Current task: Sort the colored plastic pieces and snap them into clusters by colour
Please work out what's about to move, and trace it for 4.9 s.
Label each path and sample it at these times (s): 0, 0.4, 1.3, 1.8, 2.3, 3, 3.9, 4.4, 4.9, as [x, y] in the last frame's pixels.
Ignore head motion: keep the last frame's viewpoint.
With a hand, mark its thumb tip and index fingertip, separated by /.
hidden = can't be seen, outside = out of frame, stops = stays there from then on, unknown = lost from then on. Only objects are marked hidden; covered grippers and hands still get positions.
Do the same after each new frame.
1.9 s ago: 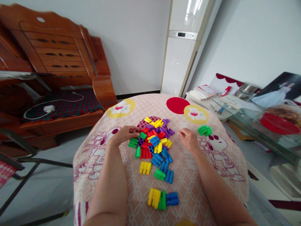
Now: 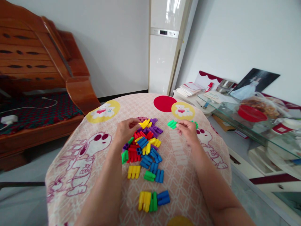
green plastic piece: [173, 124] [198, 129] [188, 127] [194, 130] hidden hidden hidden hidden hidden
green plastic piece: [131, 141] [131, 141] [131, 140] [142, 129] [160, 131] [194, 131] hidden hidden hidden
green plastic piece: [125, 156] [125, 156] [125, 156] [125, 156] [125, 156] [125, 156] [125, 156] [123, 159] [153, 131]
blue plastic piece: hidden hidden hidden hidden hidden hidden hidden [125, 136] [116, 143]
left hand: [140, 126]/[140, 124] [126, 132]/[124, 134] [132, 141]/[131, 137] [141, 127]/[139, 124] [157, 135]/[155, 132] [135, 123]/[134, 123] unknown
right hand: [177, 125]/[177, 125] [202, 128]/[201, 127] [191, 124]/[190, 123] [159, 137]/[158, 136] [163, 131]/[162, 132] [196, 128]/[198, 131] [153, 142]/[150, 139] [129, 162]/[125, 161] [157, 130]/[155, 129]

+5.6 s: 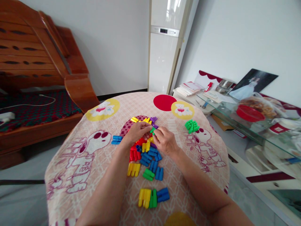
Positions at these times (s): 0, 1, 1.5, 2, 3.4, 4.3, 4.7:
green plastic piece: [153, 131] [186, 125] hidden hidden hidden hidden hidden
green plastic piece: [149, 175] [149, 175] [147, 177] [157, 141] hidden hidden hidden
green plastic piece: [153, 198] [153, 198] [153, 198] [153, 198] [153, 198] [141, 190] [184, 127]
left hand: [154, 128]/[153, 130] [125, 120]/[125, 119] [122, 121]/[123, 120] [122, 121]/[124, 120] [122, 122]/[123, 121] [119, 122]/[120, 121] [120, 122]/[121, 121]
right hand: [154, 135]/[153, 136] [183, 125]/[183, 124] [149, 182]/[150, 176] [161, 143]/[161, 142] [181, 135]/[179, 136] [142, 192]/[141, 191] [185, 126]/[183, 125]

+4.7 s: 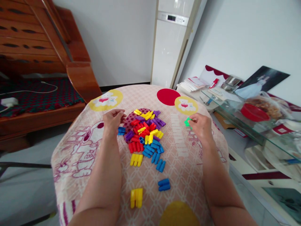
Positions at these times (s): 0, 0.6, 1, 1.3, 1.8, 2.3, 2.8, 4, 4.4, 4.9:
yellow plastic piece cluster: hidden hidden hidden hidden hidden [144, 129] [86, 184] stops
purple plastic piece: hidden hidden hidden hidden hidden [161, 123] [161, 123] [181, 133] [171, 137] [173, 135]
left hand: [123, 113]/[124, 112] [124, 113]/[125, 112] [127, 112]/[128, 111] [139, 113]/[141, 112] [164, 128]/[166, 124] [141, 130]/[144, 129] [146, 126]/[150, 123] [165, 134]/[165, 132] [170, 139]/[170, 135] [171, 135]/[171, 133]
right hand: [189, 122]/[186, 120] [193, 122]/[192, 123] [190, 122]/[190, 123] [189, 142]/[188, 143] [184, 140]/[182, 144] [182, 141]/[180, 145] [179, 140]/[177, 145] [185, 133]/[183, 136] [175, 141]/[173, 135] [176, 138]/[174, 135]

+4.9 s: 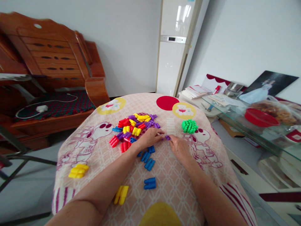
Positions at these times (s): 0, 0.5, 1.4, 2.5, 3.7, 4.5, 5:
purple plastic piece: [168, 137] [166, 136] [166, 131] [171, 123] stops
purple plastic piece: [160, 136] [161, 135] hidden [165, 129] [165, 129] [167, 130] [169, 129]
purple plastic piece: hidden hidden hidden [157, 126] [165, 127] stops
left hand: [164, 136]/[165, 135] [163, 139]/[167, 134] [168, 135]/[168, 131] [146, 124]/[150, 121] [164, 129]/[164, 129] [164, 131]/[167, 128] [165, 132]/[168, 129]

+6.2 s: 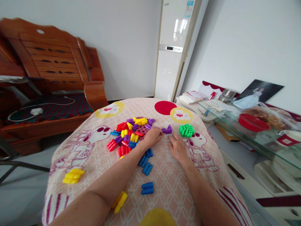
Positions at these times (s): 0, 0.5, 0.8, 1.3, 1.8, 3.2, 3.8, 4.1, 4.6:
purple plastic piece: hidden hidden hidden hidden hidden [151, 121] [151, 121] [159, 127] [166, 127]
left hand: [159, 136]/[162, 136] [160, 135]/[162, 133] [160, 133]/[162, 133] [164, 133]/[167, 131] [164, 135]/[168, 131] [158, 131]/[163, 126] [156, 132]/[157, 130] [158, 131]/[160, 127] [163, 127]/[165, 126]
right hand: [169, 142]/[167, 138] [169, 143]/[167, 137] [168, 142]/[167, 137] [168, 142]/[167, 137] [174, 134]/[173, 126] [176, 127]/[176, 116] [174, 141]/[171, 137] stops

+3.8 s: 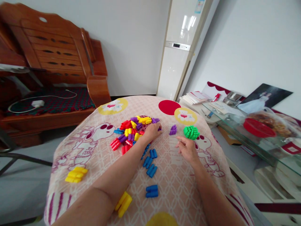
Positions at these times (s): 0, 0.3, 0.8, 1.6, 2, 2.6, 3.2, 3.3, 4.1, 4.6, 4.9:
purple plastic piece: [156, 121] [163, 128] [170, 128] [170, 131] [170, 131] [170, 131] hidden hidden hidden hidden hidden
purple plastic piece: hidden hidden hidden [157, 120] [162, 122] [164, 125] [169, 128] [169, 130] [169, 130] [169, 130] hidden
purple plastic piece: hidden hidden hidden hidden hidden hidden [156, 120] [156, 120] [157, 120] [162, 123] [168, 127]
left hand: [160, 132]/[161, 130] [162, 131]/[164, 128] [168, 128]/[169, 127] [153, 122]/[155, 121] [159, 122]/[161, 120] [162, 126]/[164, 125] [168, 126]/[170, 126] [166, 124]/[168, 124] [157, 126]/[157, 123] [163, 125]/[164, 123] [166, 126]/[168, 123]

